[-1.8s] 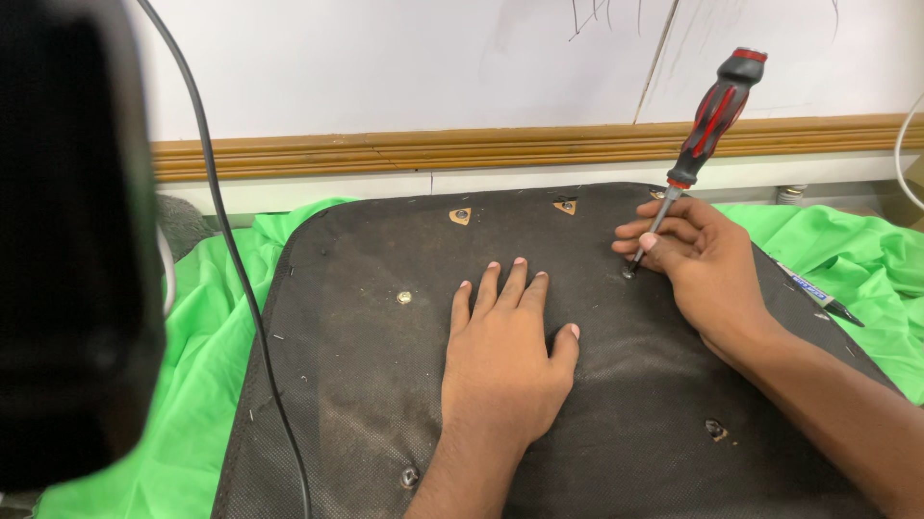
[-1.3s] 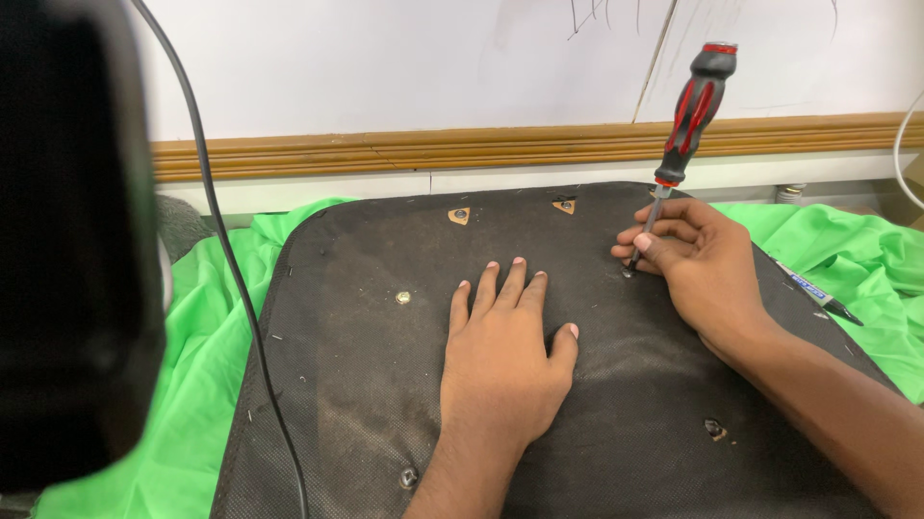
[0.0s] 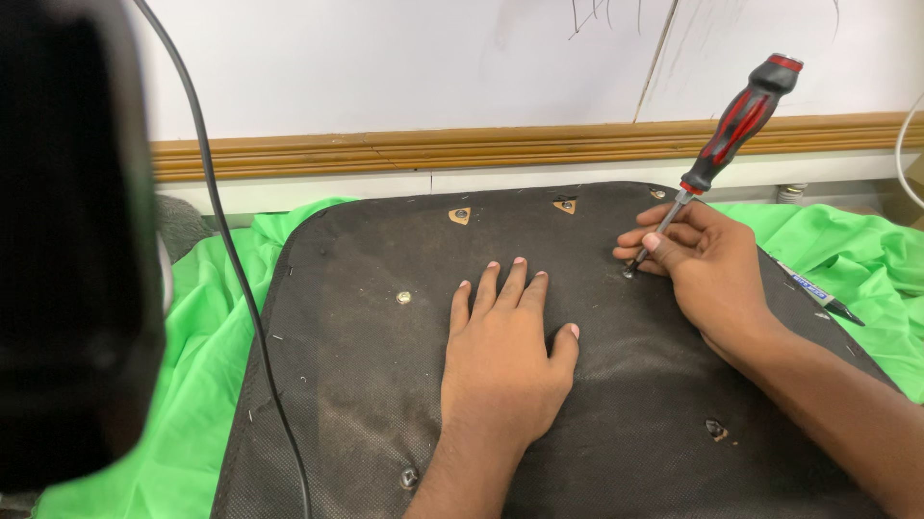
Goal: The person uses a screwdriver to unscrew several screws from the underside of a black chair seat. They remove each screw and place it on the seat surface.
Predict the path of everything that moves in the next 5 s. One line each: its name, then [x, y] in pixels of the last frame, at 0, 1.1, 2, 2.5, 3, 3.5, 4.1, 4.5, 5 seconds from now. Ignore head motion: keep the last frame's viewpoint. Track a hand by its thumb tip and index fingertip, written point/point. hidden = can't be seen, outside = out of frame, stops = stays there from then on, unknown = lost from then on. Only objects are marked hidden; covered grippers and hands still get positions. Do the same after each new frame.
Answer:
left hand: [567, 328]/[533, 272] [567, 326]/[532, 276] [556, 474]/[540, 400] [504, 494]/[479, 431] [529, 442]/[493, 379] [543, 432]/[501, 367] [552, 431]/[503, 363] [584, 457]/[525, 371] [522, 323]/[456, 262]

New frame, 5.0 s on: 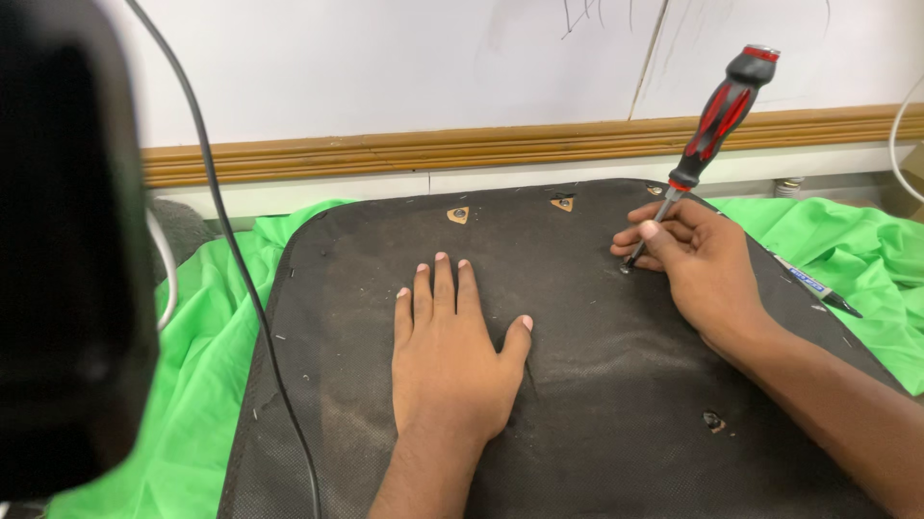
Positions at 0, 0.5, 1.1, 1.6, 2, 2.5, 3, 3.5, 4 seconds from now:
red and black screwdriver: [693, 161] [688, 156] [685, 156] [682, 154] [675, 153] [677, 157] [683, 158] [704, 161] [686, 158]
left hand: [520, 320]/[455, 260] [500, 317]/[476, 277] [498, 319]/[480, 277] [500, 317]/[481, 280] [506, 317]/[486, 274] [526, 313]/[487, 253] stops

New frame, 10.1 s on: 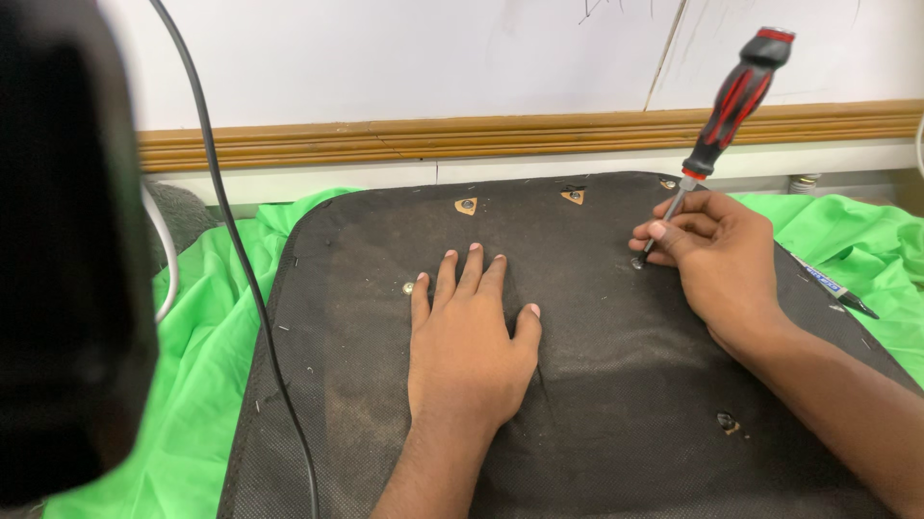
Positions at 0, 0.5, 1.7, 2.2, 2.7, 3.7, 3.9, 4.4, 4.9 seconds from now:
red and black screwdriver: [706, 151] [712, 151] [700, 152] [691, 153] [711, 155] [768, 216] [803, 242] [806, 275] [814, 279]
left hand: [526, 309]/[491, 253] [526, 309]/[491, 253] [525, 309]/[490, 253] [484, 300]/[405, 240] [499, 322]/[429, 261] [520, 386]/[450, 309] [523, 395]/[459, 312] [533, 403]/[476, 318] [644, 427]/[595, 323]
right hand: [657, 225]/[657, 212] [651, 223]/[658, 218] [647, 225]/[653, 219] [644, 234]/[644, 224] [653, 226]/[656, 222] [673, 261]/[666, 263] [708, 286]/[699, 291] [720, 347]/[713, 349] [721, 353]/[715, 349]

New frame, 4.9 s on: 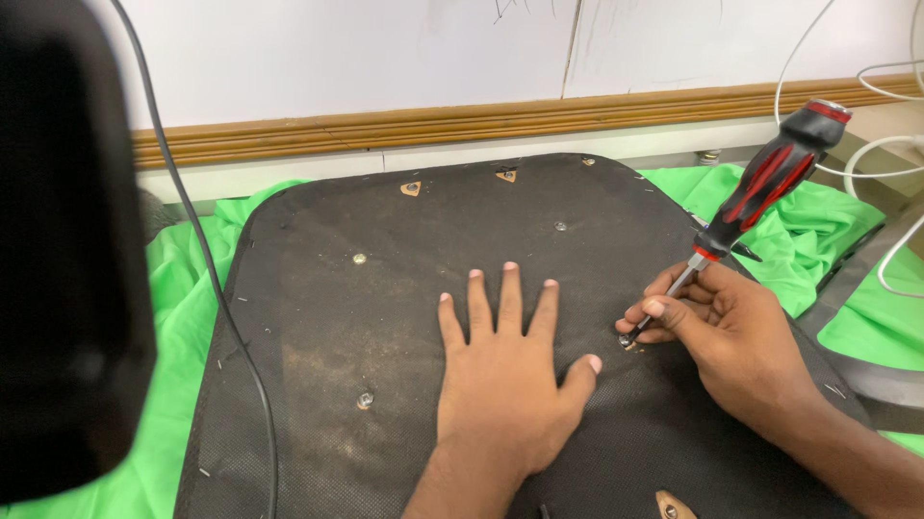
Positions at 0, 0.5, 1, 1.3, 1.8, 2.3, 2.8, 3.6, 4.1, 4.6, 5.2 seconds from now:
red and black screwdriver: [725, 228] [741, 234] [724, 239] [750, 256] [722, 227] [723, 236] [706, 239] [697, 220] [681, 235] [706, 218] [736, 221]
left hand: [588, 364]/[545, 279] [630, 341]/[610, 323] [631, 343]/[610, 324] [633, 343]/[607, 331] [631, 345]/[609, 327] [637, 344]/[626, 333] stops
right hand: [654, 299]/[650, 297] [663, 306]/[659, 305] [653, 317]/[656, 313] [676, 311]/[661, 301] [673, 297]/[668, 253] [801, 99]/[754, 169] [736, 149]/[756, 191] [775, 151]/[665, 183] [651, 328]/[650, 313] [662, 308]/[647, 296] [676, 305]/[656, 295]

